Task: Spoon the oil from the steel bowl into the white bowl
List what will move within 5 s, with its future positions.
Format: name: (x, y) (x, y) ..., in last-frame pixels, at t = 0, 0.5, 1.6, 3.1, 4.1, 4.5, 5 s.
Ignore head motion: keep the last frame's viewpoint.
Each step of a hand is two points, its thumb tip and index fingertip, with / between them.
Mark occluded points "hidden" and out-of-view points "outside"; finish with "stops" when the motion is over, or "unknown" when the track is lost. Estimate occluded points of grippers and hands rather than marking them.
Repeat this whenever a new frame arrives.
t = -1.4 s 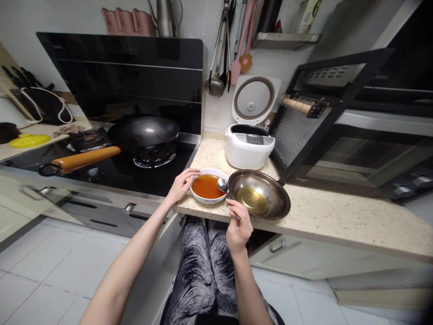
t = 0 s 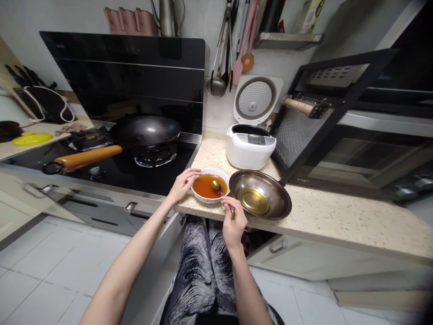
metal spoon: (222, 193) (225, 193) (246, 192) (224, 193) (219, 194) (222, 195) (227, 192)
right hand: (228, 204)/(222, 203) (233, 207)/(227, 206) (251, 210)/(248, 206) (229, 209)/(221, 207) (227, 207)/(222, 205) (230, 208)/(225, 206) (236, 210)/(232, 207)

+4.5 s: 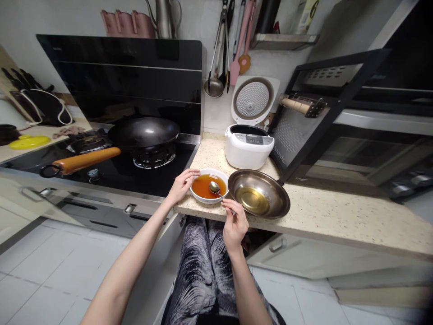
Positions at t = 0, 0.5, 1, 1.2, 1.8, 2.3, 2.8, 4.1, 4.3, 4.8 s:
metal spoon: (221, 195) (226, 192) (246, 192) (246, 192) (245, 190) (243, 191) (221, 193) (223, 193) (224, 193) (244, 191)
right hand: (229, 208)/(224, 206) (235, 210)/(231, 207) (251, 208)/(248, 204) (249, 208)/(247, 204) (248, 209)/(239, 202) (246, 208)/(240, 203) (226, 207)/(219, 206) (233, 207)/(228, 206) (234, 207)/(229, 206) (251, 208)/(248, 204)

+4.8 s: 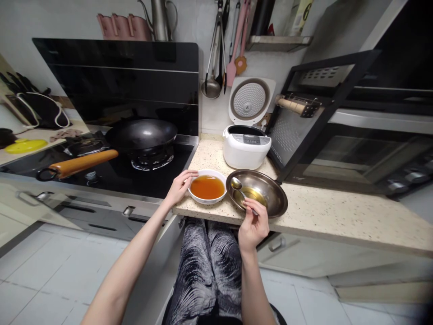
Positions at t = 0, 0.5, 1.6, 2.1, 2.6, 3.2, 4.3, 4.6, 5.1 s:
metal spoon: (242, 191) (238, 194) (228, 192) (220, 194) (219, 193) (220, 192) (218, 194) (221, 194) (232, 192)
right hand: (249, 208)/(245, 204) (244, 207)/(238, 202) (235, 211)/(230, 207) (225, 208)/(218, 205) (224, 207)/(218, 205) (224, 206)/(218, 205) (228, 205)/(222, 205) (231, 205)/(226, 205) (244, 208)/(239, 206)

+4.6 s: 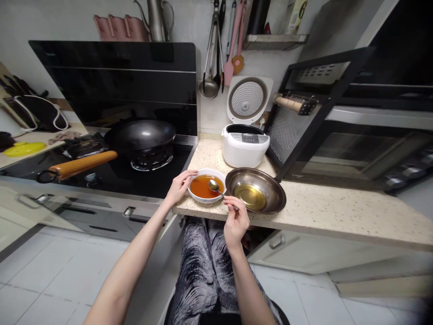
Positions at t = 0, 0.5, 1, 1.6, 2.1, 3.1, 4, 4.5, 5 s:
metal spoon: (220, 192) (232, 191) (245, 191) (243, 191) (242, 189) (218, 192) (220, 192) (231, 190) (242, 191)
right hand: (231, 204)/(225, 204) (243, 206)/(239, 204) (249, 205)/(246, 201) (244, 208)/(235, 202) (246, 209)/(238, 204) (222, 205)/(215, 203) (232, 204)/(226, 204) (244, 206)/(240, 205) (244, 206)/(237, 199)

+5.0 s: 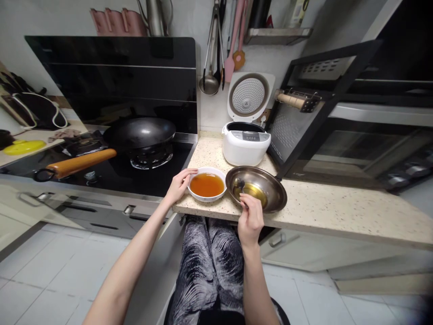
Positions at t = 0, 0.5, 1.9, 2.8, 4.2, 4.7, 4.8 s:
metal spoon: (242, 190) (242, 190) (218, 190) (221, 190) (240, 189) stops
right hand: (245, 204)/(237, 198) (245, 206)/(234, 199) (223, 203)/(216, 201) (230, 204)/(224, 203) (244, 205)/(237, 199) (242, 207)/(231, 201) (243, 206)/(233, 201)

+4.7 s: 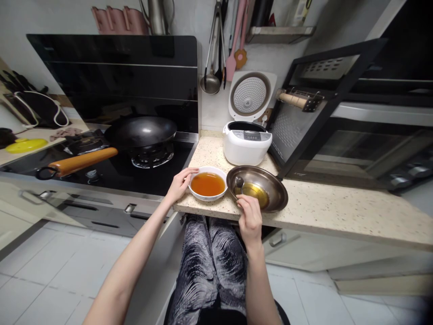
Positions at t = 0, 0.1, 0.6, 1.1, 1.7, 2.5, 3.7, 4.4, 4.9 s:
metal spoon: (242, 190) (242, 189) (229, 189) (221, 191) (221, 191) (219, 190) (224, 191) (237, 188) (245, 189)
right hand: (243, 207)/(232, 201) (244, 206)/(234, 201) (236, 208)/(229, 205) (228, 206)/(221, 204) (227, 204)/(220, 203) (226, 202)/(219, 201) (233, 204)/(228, 203) (249, 205)/(246, 202) (250, 204)/(244, 199)

